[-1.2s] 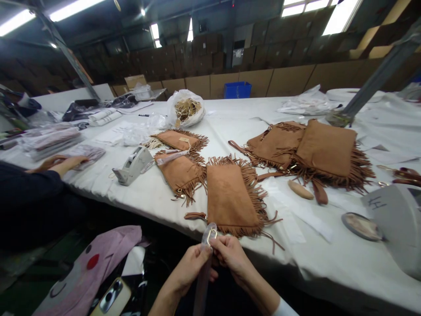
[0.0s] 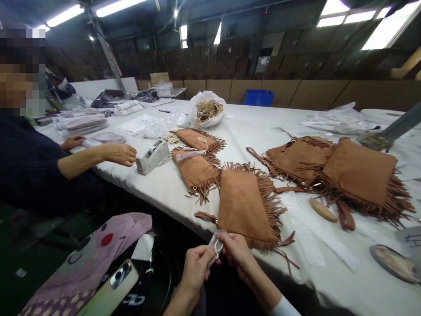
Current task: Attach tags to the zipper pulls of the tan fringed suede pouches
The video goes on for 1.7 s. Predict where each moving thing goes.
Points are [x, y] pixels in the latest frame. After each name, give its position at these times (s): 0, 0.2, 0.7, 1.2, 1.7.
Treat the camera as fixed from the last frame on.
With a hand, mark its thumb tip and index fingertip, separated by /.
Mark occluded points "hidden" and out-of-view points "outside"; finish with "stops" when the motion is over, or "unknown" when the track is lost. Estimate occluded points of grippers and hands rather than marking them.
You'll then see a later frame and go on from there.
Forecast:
left hand: [215, 242]/[219, 255] [213, 242]/[218, 254] [214, 242]/[219, 249] [216, 237]/[219, 245] [216, 239]/[220, 233]

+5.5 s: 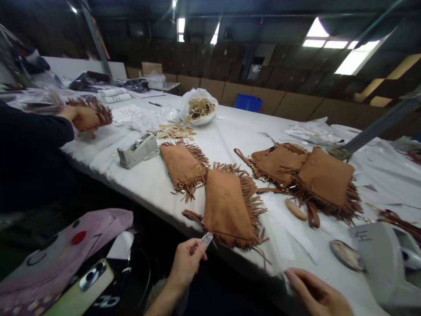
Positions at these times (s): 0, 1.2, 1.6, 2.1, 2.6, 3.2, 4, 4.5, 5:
long translucent white wrapper: [206, 241] [203, 242] [205, 241] [208, 240] [208, 247] [208, 244] [203, 243] [198, 266] [201, 280]
piece of clear tape: [287, 281] [207, 238] [209, 237] hidden hidden hidden hidden hidden hidden
left hand: [208, 240]/[208, 250] [205, 242]/[206, 242] [206, 238]/[209, 240] [204, 242]/[210, 237] [212, 240]/[209, 249] [206, 239]/[206, 249] [202, 240]/[201, 253] unknown
right hand: [275, 269]/[274, 273] [206, 235]/[211, 252] [208, 235]/[212, 251] [208, 236]/[212, 252] [213, 244]/[211, 253] [213, 246]/[215, 238] [201, 242]/[205, 238] [206, 236]/[209, 236] [209, 242]/[210, 244]

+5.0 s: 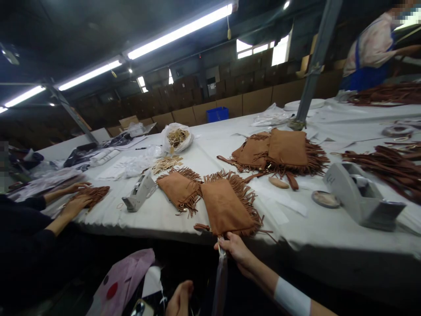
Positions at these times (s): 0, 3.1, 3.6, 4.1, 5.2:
small translucent white wrapper: hidden hidden hidden [298, 181] [251, 235]
right hand: [217, 238]/[220, 241] [318, 188]/[317, 192] [314, 187]/[315, 187] [296, 181]/[292, 181] [249, 241]/[254, 240]

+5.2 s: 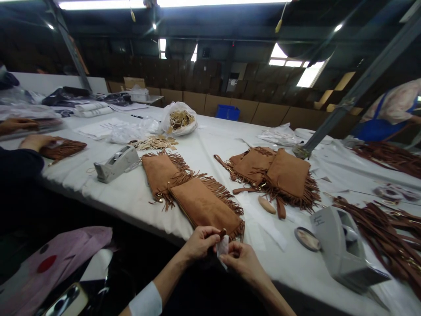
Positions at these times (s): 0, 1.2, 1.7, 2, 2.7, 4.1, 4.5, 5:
small translucent white wrapper: [223, 250] [232, 240] [230, 236] [237, 227] [232, 228] [199, 268] [193, 271] [198, 263]
left hand: [222, 235]/[225, 238] [223, 236]/[223, 240] [223, 233]/[223, 240] [223, 237]/[225, 244] [222, 239]/[223, 236] [194, 241]/[201, 254] [201, 259]/[199, 271] [206, 250]/[205, 259]
right hand: [219, 257]/[224, 256] [229, 238]/[229, 245] [229, 234]/[228, 240] [237, 223]/[234, 229] [230, 226]/[229, 230] [211, 256]/[203, 251] [219, 254]/[208, 239] [220, 253]/[207, 241]

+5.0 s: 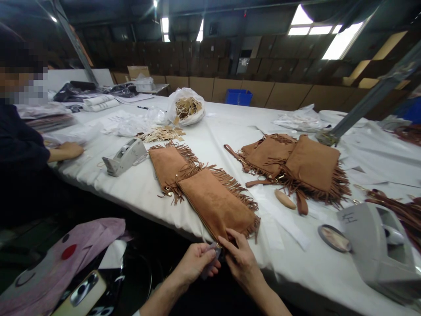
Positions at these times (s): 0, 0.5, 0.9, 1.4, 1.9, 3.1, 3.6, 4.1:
left hand: [217, 248]/[217, 255] [221, 246]/[219, 253] [216, 239]/[214, 251] [209, 240]/[210, 248] [212, 247]/[213, 255] [212, 243]/[214, 253] [208, 251]/[212, 248] [200, 261]/[210, 255]
right hand: [233, 249]/[218, 237] [232, 250]/[218, 241] [230, 261]/[223, 252] [213, 248]/[216, 253] [212, 249]/[213, 252] [212, 248]/[213, 256] [211, 250]/[211, 255] [207, 250]/[207, 257]

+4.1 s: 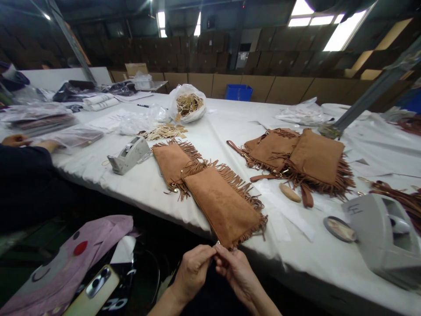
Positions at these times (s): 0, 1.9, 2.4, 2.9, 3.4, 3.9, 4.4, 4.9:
piece of clear tape: hidden outside outside [408, 313] [222, 254] [216, 251] hidden hidden
right hand: [217, 244]/[217, 251] outside outside [393, 302]/[386, 311] [223, 251]/[224, 266] [218, 246]/[222, 266] [216, 247]/[216, 258] [215, 248]/[214, 258]

